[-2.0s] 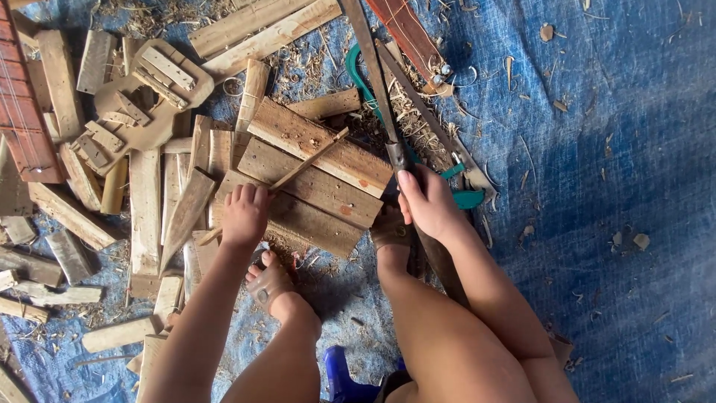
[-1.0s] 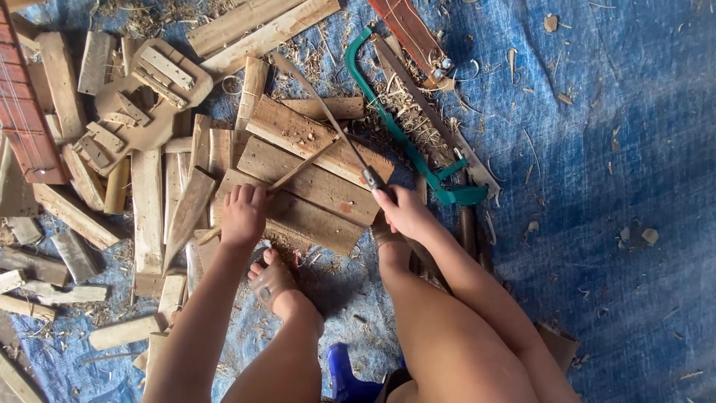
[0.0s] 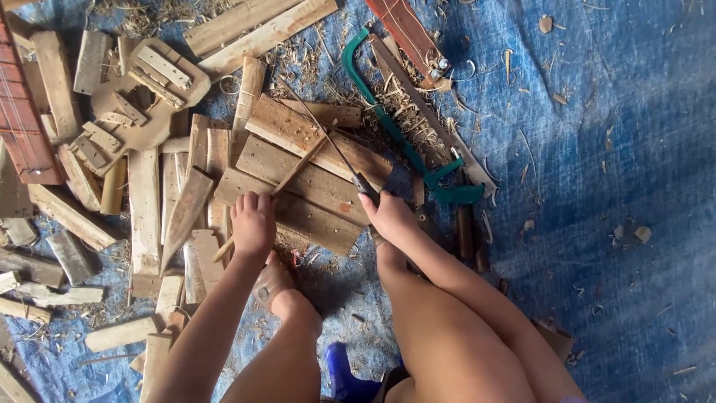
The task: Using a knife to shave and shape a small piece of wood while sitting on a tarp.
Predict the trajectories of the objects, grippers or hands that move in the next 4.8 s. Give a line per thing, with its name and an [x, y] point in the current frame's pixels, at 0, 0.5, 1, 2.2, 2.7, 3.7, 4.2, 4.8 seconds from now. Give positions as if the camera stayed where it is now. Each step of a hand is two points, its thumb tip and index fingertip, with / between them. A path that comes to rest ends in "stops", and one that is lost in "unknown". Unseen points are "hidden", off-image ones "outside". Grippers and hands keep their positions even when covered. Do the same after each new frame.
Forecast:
long curved knife: [358, 179] [367, 174] [371, 174] [348, 157] [352, 159] [350, 157] [345, 143] [350, 162]
long thin pale wooden slat: [275, 193] [296, 192] [284, 192] [259, 178] [256, 177] [256, 176] [254, 175] [250, 174]
left hand: [276, 201]/[265, 204] [297, 202]/[282, 205] [288, 199]/[274, 198] [263, 186]/[247, 187] [261, 185]/[246, 187] [259, 183]/[244, 185] [258, 184]/[243, 186] [248, 186]/[242, 183]
right hand: [361, 197]/[379, 207] [366, 195]/[387, 201] [383, 206]/[395, 196] [364, 190]/[373, 168] [371, 188]/[378, 163] [386, 204]/[403, 199] [389, 200]/[396, 200] [387, 209]/[397, 223]

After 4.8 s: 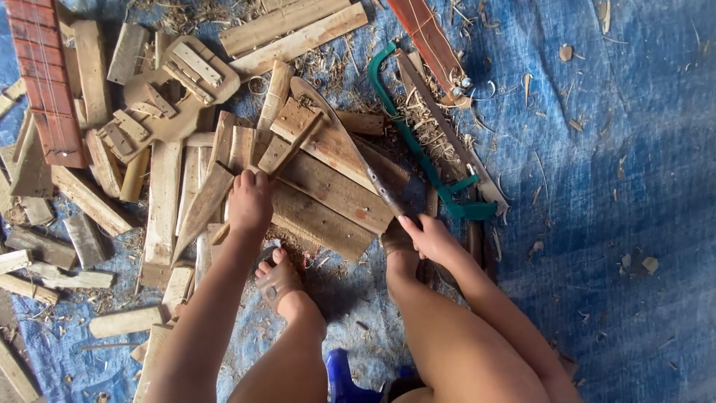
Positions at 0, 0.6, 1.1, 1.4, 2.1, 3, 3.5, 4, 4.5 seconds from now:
long thin pale wooden slat: [271, 175] [272, 174] [270, 176] [270, 180] [266, 177] [266, 178] [289, 196] [285, 193] [279, 194]
left hand: [268, 186]/[262, 182] [264, 186]/[263, 180] [264, 188]/[262, 184] [266, 189]/[261, 187] [268, 187]/[258, 186] [265, 188]/[258, 185] [289, 204]/[281, 205] [290, 200]/[277, 200] [287, 197]/[271, 196]
right hand: [404, 220]/[411, 235] [402, 216]/[406, 228] [399, 218]/[407, 222] [397, 223]/[404, 230] [392, 222]/[403, 222] [390, 220]/[402, 222] [385, 220]/[405, 223] [391, 217]/[408, 225] [394, 211]/[400, 227]

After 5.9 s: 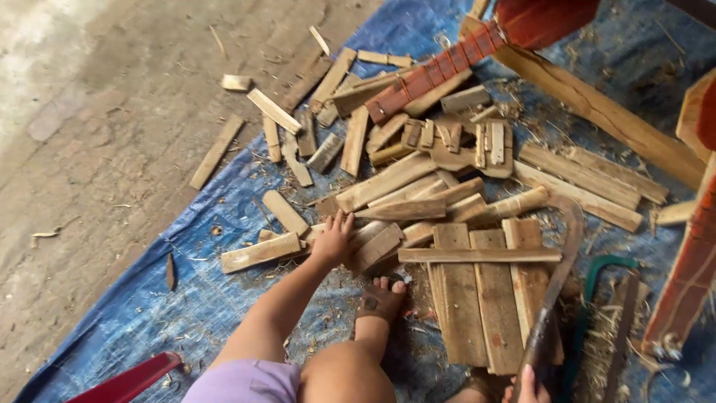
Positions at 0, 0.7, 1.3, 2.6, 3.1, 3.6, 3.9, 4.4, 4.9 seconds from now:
long curved knife: [548, 305] [531, 297] [528, 299] [541, 320] [531, 320] [528, 314] [517, 308] [514, 307] [510, 303]
pointed brown wood piece: [403, 210] [390, 195] [395, 197] [528, 257] [541, 284] [540, 281] [542, 283] [534, 294] [526, 289]
left hand: [353, 244]/[351, 212] [333, 211]/[335, 197] [349, 208]/[341, 210] [515, 247]/[517, 242] [535, 292]/[543, 287] [526, 276]/[539, 269] [524, 278]/[534, 270] [518, 305]/[523, 294] [508, 294]/[512, 286]
right hand: [530, 367]/[514, 382] [512, 353]/[497, 367] [510, 354]/[495, 367] [514, 372]/[493, 380] [509, 376]/[491, 385] [502, 375]/[485, 383] [497, 372]/[482, 380] [494, 371]/[481, 381] [492, 368]/[479, 379]

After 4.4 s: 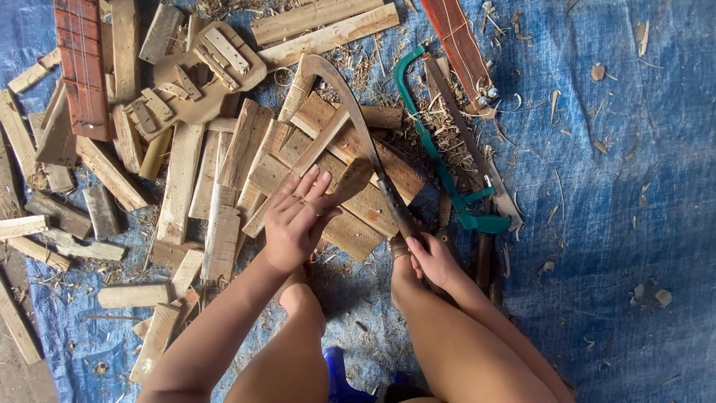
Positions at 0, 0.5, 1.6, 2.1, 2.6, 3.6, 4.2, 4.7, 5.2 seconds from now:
long curved knife: [381, 177] [377, 177] [370, 185] [381, 186] [384, 187] [375, 192] [389, 191] [395, 194] [378, 175]
pointed brown wood piece: [336, 195] [331, 194] [318, 191] [319, 193] [317, 181] [301, 168] [293, 170] [269, 169] [304, 143]
left hand: [344, 207]/[339, 196] [333, 204]/[329, 195] [307, 199]/[307, 191] [308, 197]/[309, 193] [302, 187]/[302, 183] [293, 163]/[296, 165] [267, 169]/[270, 171] [245, 174]/[247, 175] [293, 142]/[292, 139]
right hand: [409, 238]/[409, 252] [406, 237]/[407, 251] [398, 242]/[417, 236] [414, 246]/[436, 243] [411, 246]/[424, 243] [397, 239]/[404, 235] [407, 229]/[403, 231] [413, 232]/[408, 236] [394, 209]/[397, 223]

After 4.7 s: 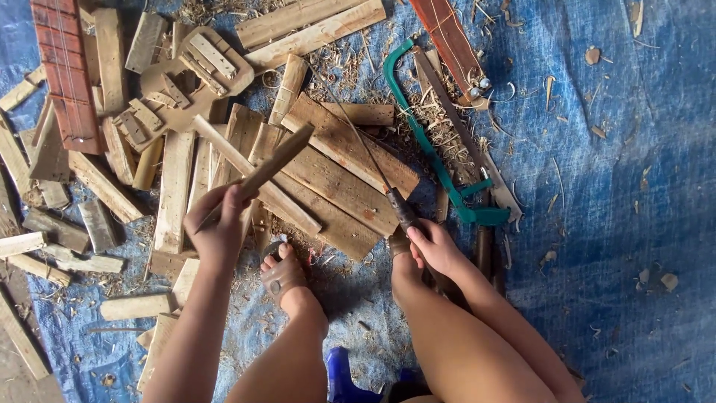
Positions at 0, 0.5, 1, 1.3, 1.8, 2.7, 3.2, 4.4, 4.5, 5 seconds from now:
long curved knife: [392, 193] [373, 174] [367, 176] [375, 173] [373, 174] [371, 172] [372, 174] [365, 182] [364, 182] [373, 184]
pointed brown wood piece: [260, 176] [293, 148] [297, 145] [293, 145] [293, 148] [295, 149] [292, 148] [295, 155] stops
left hand: [234, 182]/[237, 182] [281, 147]/[281, 144] [283, 146]/[281, 143] [282, 146]/[279, 144] [280, 150]/[280, 147] [286, 151]/[278, 149] [283, 153]/[277, 150] [289, 162]/[284, 155] stops
right hand: [411, 230]/[406, 234] [390, 209]/[395, 222] [388, 213]/[394, 223] [392, 206]/[396, 218] [392, 210]/[394, 219] [392, 210]/[394, 222] [392, 208]/[395, 216] [390, 220]/[393, 225] [393, 220]/[396, 224] [399, 219]/[406, 219]

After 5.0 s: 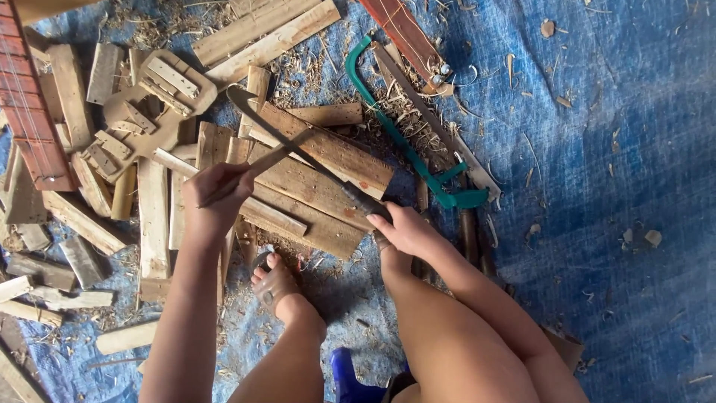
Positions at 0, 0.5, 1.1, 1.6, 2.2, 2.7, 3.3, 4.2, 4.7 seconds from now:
long curved knife: [345, 186] [351, 186] [350, 178] [354, 182] [343, 183] [350, 177] [332, 184] [344, 170] [347, 181]
right hand: [373, 217]/[382, 216] [374, 218]/[384, 215] [374, 210]/[379, 216] [374, 216]/[377, 224] [371, 213]/[376, 219] [373, 208]/[374, 220] [358, 214]/[364, 220] [364, 202]/[370, 216] [367, 214]/[372, 226]

